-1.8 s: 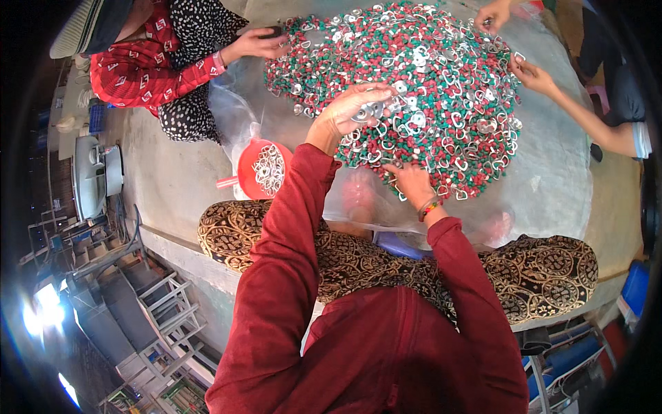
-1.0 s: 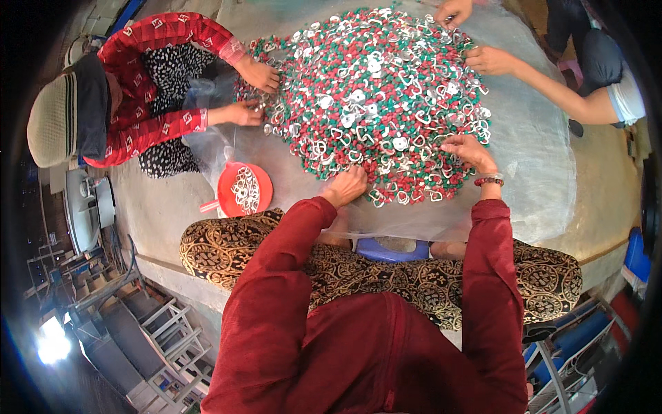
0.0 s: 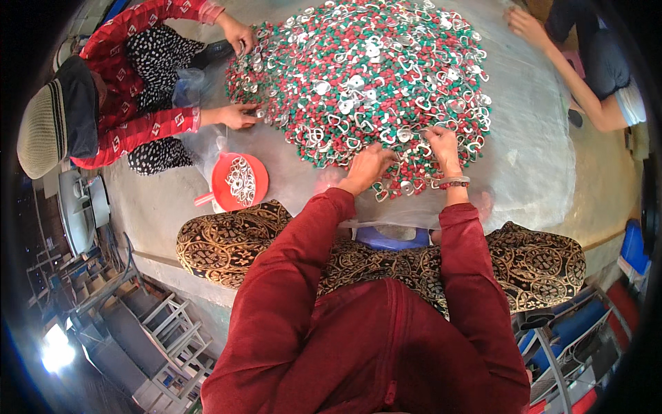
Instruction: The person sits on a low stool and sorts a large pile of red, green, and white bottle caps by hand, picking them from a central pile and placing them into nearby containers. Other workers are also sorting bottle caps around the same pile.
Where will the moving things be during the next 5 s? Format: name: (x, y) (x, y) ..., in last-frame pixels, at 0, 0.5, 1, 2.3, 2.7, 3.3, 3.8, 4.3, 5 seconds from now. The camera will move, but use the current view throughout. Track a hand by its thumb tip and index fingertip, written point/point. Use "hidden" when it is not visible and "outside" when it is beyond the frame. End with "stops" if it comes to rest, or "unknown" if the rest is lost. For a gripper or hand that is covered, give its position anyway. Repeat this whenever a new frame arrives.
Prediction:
handful of silver metal discs: hidden (402, 148) (404, 136) (384, 117) (413, 138) (431, 65) outside hidden hidden
handful of silver metal discs: hidden (479, 122) (483, 147) (454, 124) hidden hidden hidden hidden hidden
left hand: (391, 166)/(392, 159) (405, 153)/(401, 150) (409, 140)/(404, 129) (384, 100)/(400, 99) (429, 132)/(423, 127) (342, 89)/(348, 86) (364, 93)/(364, 87) (390, 153)/(390, 149) (385, 165)/(380, 156)
right hand: (424, 132)/(427, 132) (485, 115)/(473, 112) (482, 131)/(477, 124) (468, 118)/(452, 102) (438, 121)/(414, 110) (441, 49)/(431, 44) outside (506, 32)/(492, 25) (416, 186)/(418, 181)

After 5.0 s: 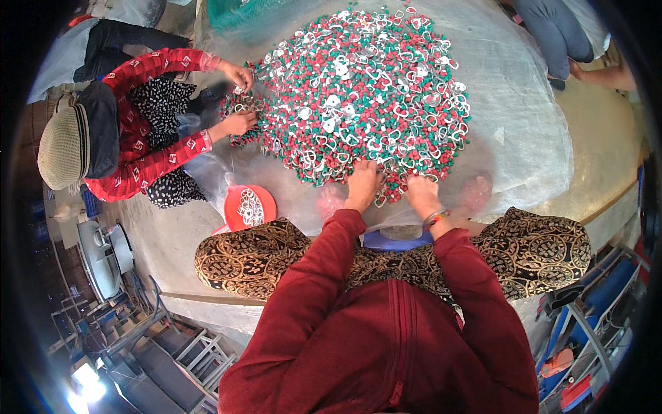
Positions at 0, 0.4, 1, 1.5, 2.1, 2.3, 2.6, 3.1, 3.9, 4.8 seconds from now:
handful of silver metal pieces: hidden hidden (371, 153) (365, 158) (358, 164) hidden hidden hidden (301, 101) hidden
small bunch of silver metal rings: hidden hidden (436, 143) (434, 154) hidden hidden hidden hidden (425, 130) (472, 138)
left hand: (379, 177)/(374, 169) (370, 156)/(363, 158) (374, 145)/(374, 142) (380, 144)/(372, 151) (363, 150)/(368, 163) (377, 183)/(378, 186) (379, 206)/(379, 198) (367, 172)/(361, 170) (313, 95)/(312, 93) (383, 154)/(384, 148)
right hand: (413, 190)/(414, 185) (408, 170)/(413, 169) (437, 138)/(434, 131) (428, 139)/(426, 139) (397, 172)/(398, 167) (401, 162)/(403, 156) (396, 144)/(399, 137) (384, 137)/(387, 136) (429, 109)/(419, 106) (470, 119)/(467, 111)

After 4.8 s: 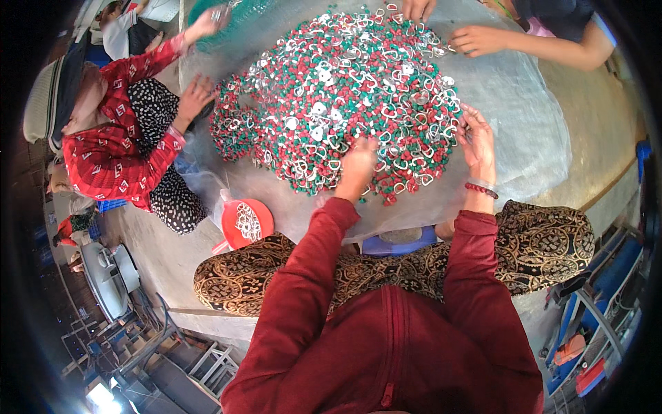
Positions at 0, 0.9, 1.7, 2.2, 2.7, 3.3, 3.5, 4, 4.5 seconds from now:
handful of silver metal pieces: hidden (411, 142) (384, 139) (387, 144) (390, 148) (383, 145) (381, 144) (375, 141) (375, 138)
small bunch of silver metal rings: (467, 132) hidden hidden hidden (452, 154) hidden hidden hidden hidden
left hand: (376, 157)/(376, 150) (425, 152)/(426, 145) (393, 123)/(399, 127) (411, 161)/(412, 156) (393, 134)/(399, 128) (409, 148)/(404, 143) (400, 148)/(393, 142) (374, 121)/(382, 126) (370, 130)/(381, 120)
right hand: (463, 113)/(459, 105) (421, 169)/(427, 162) (428, 164)/(433, 159) (433, 167)/(438, 162) (457, 141)/(453, 135) (439, 144)/(444, 141) (435, 145)/(440, 143) (451, 114)/(448, 117) (368, 117)/(365, 106)

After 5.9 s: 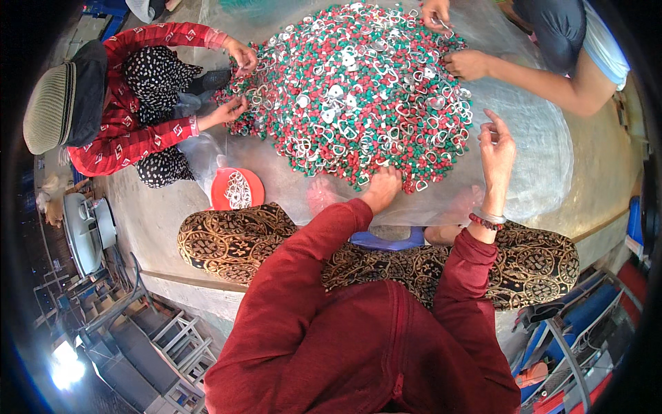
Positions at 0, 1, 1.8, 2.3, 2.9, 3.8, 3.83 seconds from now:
left hand: (393, 184)/(391, 180) (385, 174)/(383, 167) (382, 157)/(387, 146) (377, 127)/(378, 125) (388, 134)/(387, 118) (392, 149)/(382, 143) (392, 145)/(381, 141)
right hand: (485, 127)/(487, 109) (465, 156)/(471, 146) (463, 135)/(466, 123) (418, 128)/(419, 113) (432, 143)/(436, 130) (445, 151)/(451, 141) (434, 150)/(440, 139)

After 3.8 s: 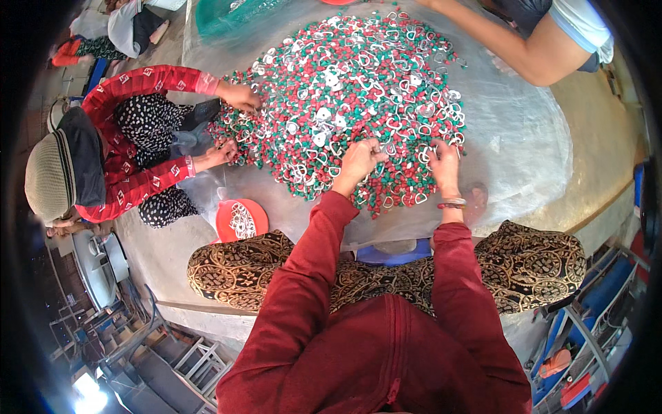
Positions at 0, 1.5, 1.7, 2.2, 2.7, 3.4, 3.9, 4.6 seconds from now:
handful of silver metal pieces: hidden (343, 149) (335, 151) (350, 152) (363, 152) hidden hidden (359, 132)
bunch of silver metal rings and discs: hidden hidden hidden hidden (470, 156) (462, 162) (493, 155) (474, 144)
left hand: (385, 156)/(374, 154) (336, 131)/(344, 148) (323, 133)/(334, 147) (383, 148)/(374, 141) (366, 138)/(369, 139) (405, 159)/(398, 154) (438, 147)/(429, 146) (358, 115)/(369, 112)
right hand: (429, 154)/(433, 142) (382, 178)/(381, 169) (387, 165)/(389, 158) (389, 174)/(393, 168) (480, 140)/(476, 145) (461, 143)/(463, 147) (495, 151)/(496, 138) (458, 133)/(462, 135)

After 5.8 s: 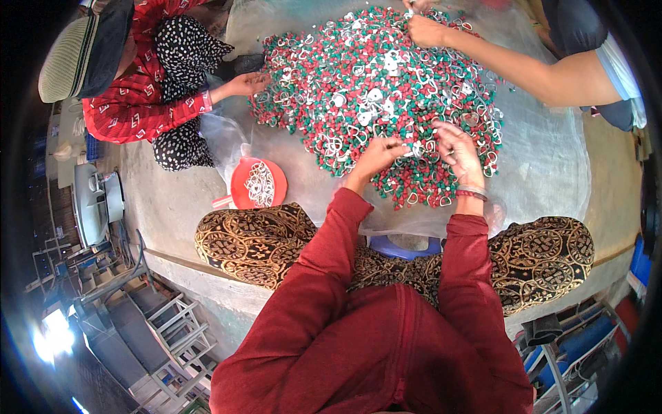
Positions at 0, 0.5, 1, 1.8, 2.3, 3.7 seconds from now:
bunch of silver metal rings and discs: (453, 143) (423, 156) (420, 149) (424, 150) (418, 152) (470, 156)
left hand: (407, 150)/(404, 151) (409, 148)/(403, 146) (406, 152)/(398, 145) (413, 134)/(403, 135) (403, 144)/(406, 145) (390, 136)/(373, 130)
right hand: (441, 130)/(434, 125) (420, 141)/(413, 146) (420, 145)/(414, 139) (426, 136)/(415, 130) (420, 144)/(419, 140) (478, 139)/(475, 122)

